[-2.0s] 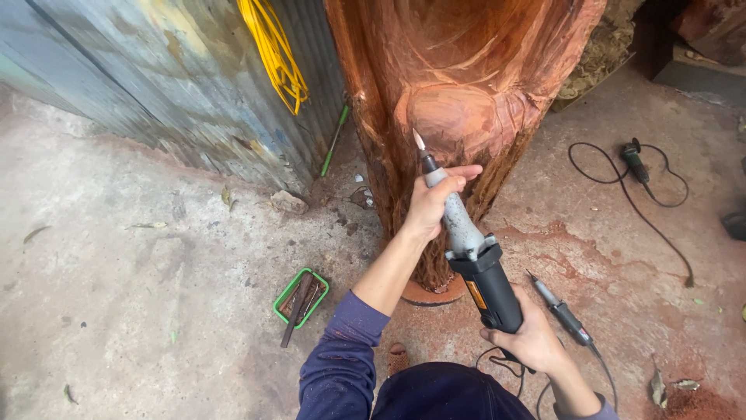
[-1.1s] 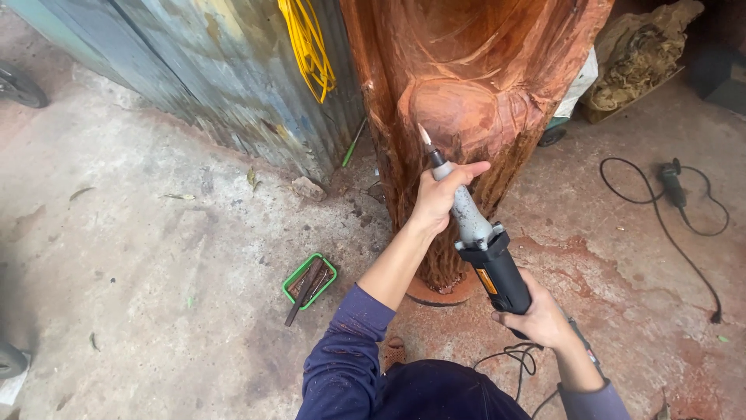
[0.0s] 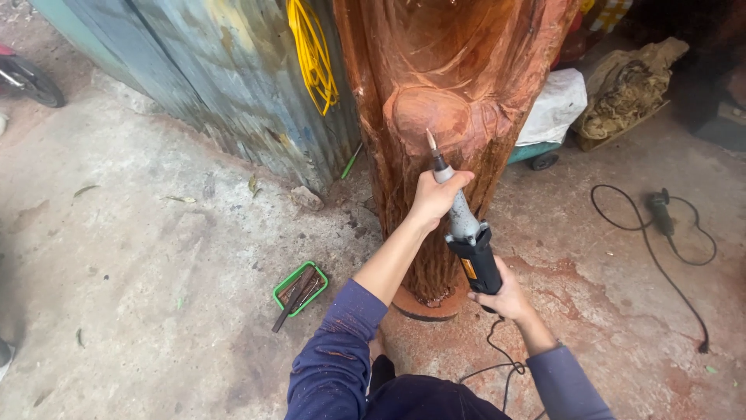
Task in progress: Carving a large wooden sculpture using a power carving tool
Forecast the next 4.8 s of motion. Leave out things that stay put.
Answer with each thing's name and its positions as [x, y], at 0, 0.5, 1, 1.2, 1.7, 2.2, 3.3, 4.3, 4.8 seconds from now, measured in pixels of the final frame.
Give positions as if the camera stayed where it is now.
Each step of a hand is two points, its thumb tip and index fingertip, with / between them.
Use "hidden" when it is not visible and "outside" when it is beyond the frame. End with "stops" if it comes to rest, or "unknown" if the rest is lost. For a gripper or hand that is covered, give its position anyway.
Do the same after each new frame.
black and grey power carving grinder: [469, 237] [431, 244] [371, 231] [359, 222] [345, 216] [349, 217] [414, 249] [415, 252] [395, 243]
left hand: [472, 180]/[470, 178] [457, 191]/[453, 194] [415, 188]/[413, 190] [404, 185]/[405, 187] [389, 192]/[399, 185] [399, 192]/[404, 188] [459, 202]/[455, 198] [448, 187]/[447, 187] [422, 174]/[426, 175]
right hand: [465, 296]/[474, 259] [404, 303]/[422, 272] [329, 271]/[355, 254] [310, 258]/[334, 250] [291, 239]/[307, 236] [298, 239]/[320, 239] [366, 300]/[391, 285] [383, 314]/[407, 286] [369, 314]/[395, 292]

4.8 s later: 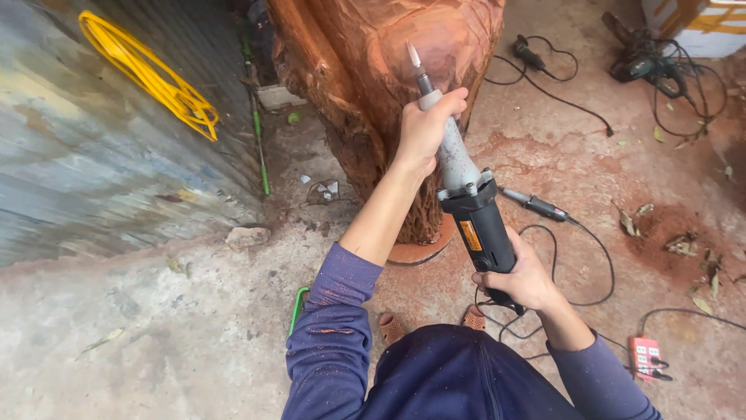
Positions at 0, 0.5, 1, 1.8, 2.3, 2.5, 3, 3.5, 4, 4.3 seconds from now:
black and grey power carving grinder: [466, 192] [462, 197] [457, 237] [480, 285] [481, 262] [469, 237] [431, 185] [432, 185] [437, 186] [476, 222]
left hand: [470, 101]/[464, 103] [452, 105]/[455, 96] [489, 165]/[488, 163] [504, 211]/[500, 208] [492, 180]/[498, 171] [474, 133]/[479, 112] [450, 68]/[436, 79] [439, 70]/[417, 81] [435, 77]/[411, 89] [459, 94]/[495, 75]
right hand: [478, 275]/[484, 239] [474, 280]/[488, 239] [434, 322]/[440, 295] [481, 373]/[471, 333] [493, 362]/[515, 272] [480, 346]/[515, 253] [423, 338]/[480, 225] [438, 338]/[482, 226] [453, 336]/[497, 226] [512, 373]/[546, 266]

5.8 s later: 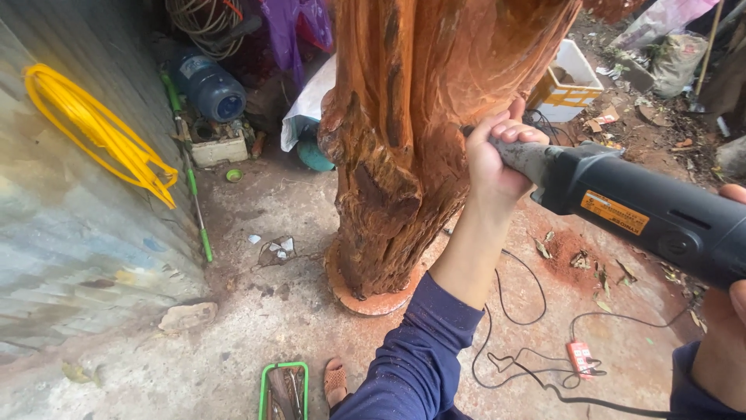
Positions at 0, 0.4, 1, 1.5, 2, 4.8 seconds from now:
black and grey power carving grinder: [583, 183] [577, 187] [579, 200] [602, 228] [602, 172] [594, 183]
left hand: [509, 113]/[522, 99] [509, 116]/[524, 102] [516, 125]/[530, 109] [537, 147]/[540, 133] [522, 107]/[509, 125] [524, 116]/[513, 132]

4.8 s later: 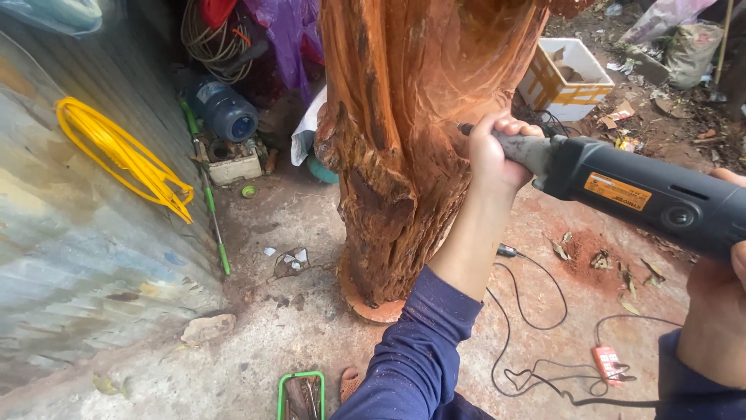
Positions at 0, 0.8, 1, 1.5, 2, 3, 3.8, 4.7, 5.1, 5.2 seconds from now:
black and grey power carving grinder: [578, 170] [567, 168] [567, 170] [570, 174] [574, 188] [560, 229] [547, 217] [548, 223] [557, 228] [548, 228]
left hand: [509, 112]/[499, 128] [500, 113]/[491, 128] [501, 114]/[491, 129] [504, 119]/[493, 134] [509, 126]/[496, 143] [519, 139]/[499, 153] [504, 138]/[487, 149] [505, 141]/[487, 158] [507, 143]/[496, 161] [506, 146]/[491, 154]
right hand: [736, 247]/[722, 177] [718, 238]/[712, 176] [721, 237]/[713, 178] [743, 220]/[714, 181] [718, 272]/[715, 210] [651, 353]/[695, 314] [641, 330]/[683, 294] [642, 330]/[678, 295] [653, 335]/[681, 298] [642, 332]/[670, 300]

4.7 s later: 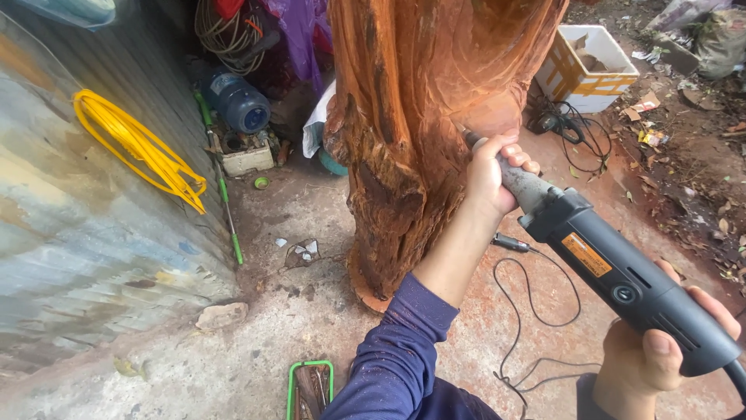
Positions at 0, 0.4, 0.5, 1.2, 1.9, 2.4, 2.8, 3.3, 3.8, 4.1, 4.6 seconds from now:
black and grey power carving grinder: [562, 219] [571, 225] [562, 224] [530, 323] [538, 338] [505, 312] [451, 265] [444, 242] stops
left hand: [519, 134]/[500, 151] [521, 136]/[509, 154] [520, 139]/[504, 148] [540, 248]/[548, 232] [539, 263]/[546, 262] [500, 242]/[499, 241] [461, 192]/[468, 192] [451, 178]/[444, 177] [452, 178]/[460, 175] stops
right hand: [659, 333]/[699, 297] [671, 338]/[703, 300] [659, 334]/[691, 302] [549, 416]/[550, 336] outside/[552, 350] [550, 392]/[515, 332] [450, 335]/[457, 287] [443, 309]/[451, 266] [445, 308]/[453, 260] [445, 309]/[451, 266] [440, 310]/[448, 267]

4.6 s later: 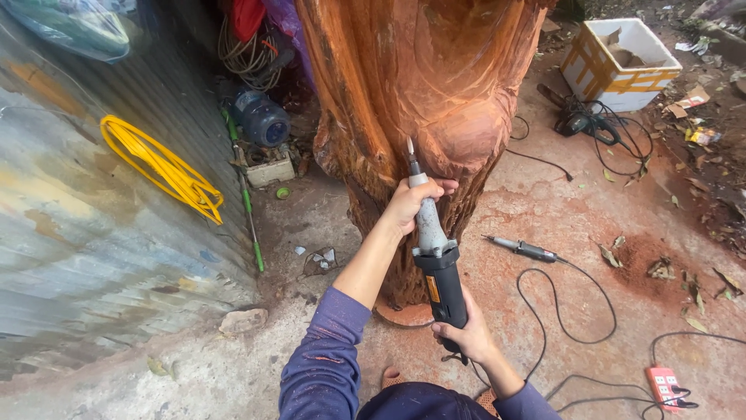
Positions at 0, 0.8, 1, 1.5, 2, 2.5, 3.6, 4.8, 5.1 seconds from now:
black and grey power carving grinder: [436, 255] [429, 285] [434, 281] [440, 268] [442, 267] [442, 265] [443, 264] [438, 263] [430, 261]
left hand: [443, 193]/[452, 186] [448, 223]/[454, 216] [447, 217]/[455, 212] [459, 205]/[467, 190] [455, 205]/[448, 208] [453, 204]/[444, 206] [451, 200]/[452, 199] [448, 197]/[446, 195] [444, 195]/[439, 196]
right hand: [433, 325]/[445, 279] [416, 350]/[436, 307] [425, 346]/[441, 303] [423, 332]/[439, 294] [431, 331]/[444, 296] [432, 329]/[445, 293] [430, 335]/[449, 296] [425, 335]/[447, 299] [411, 329]/[438, 293]

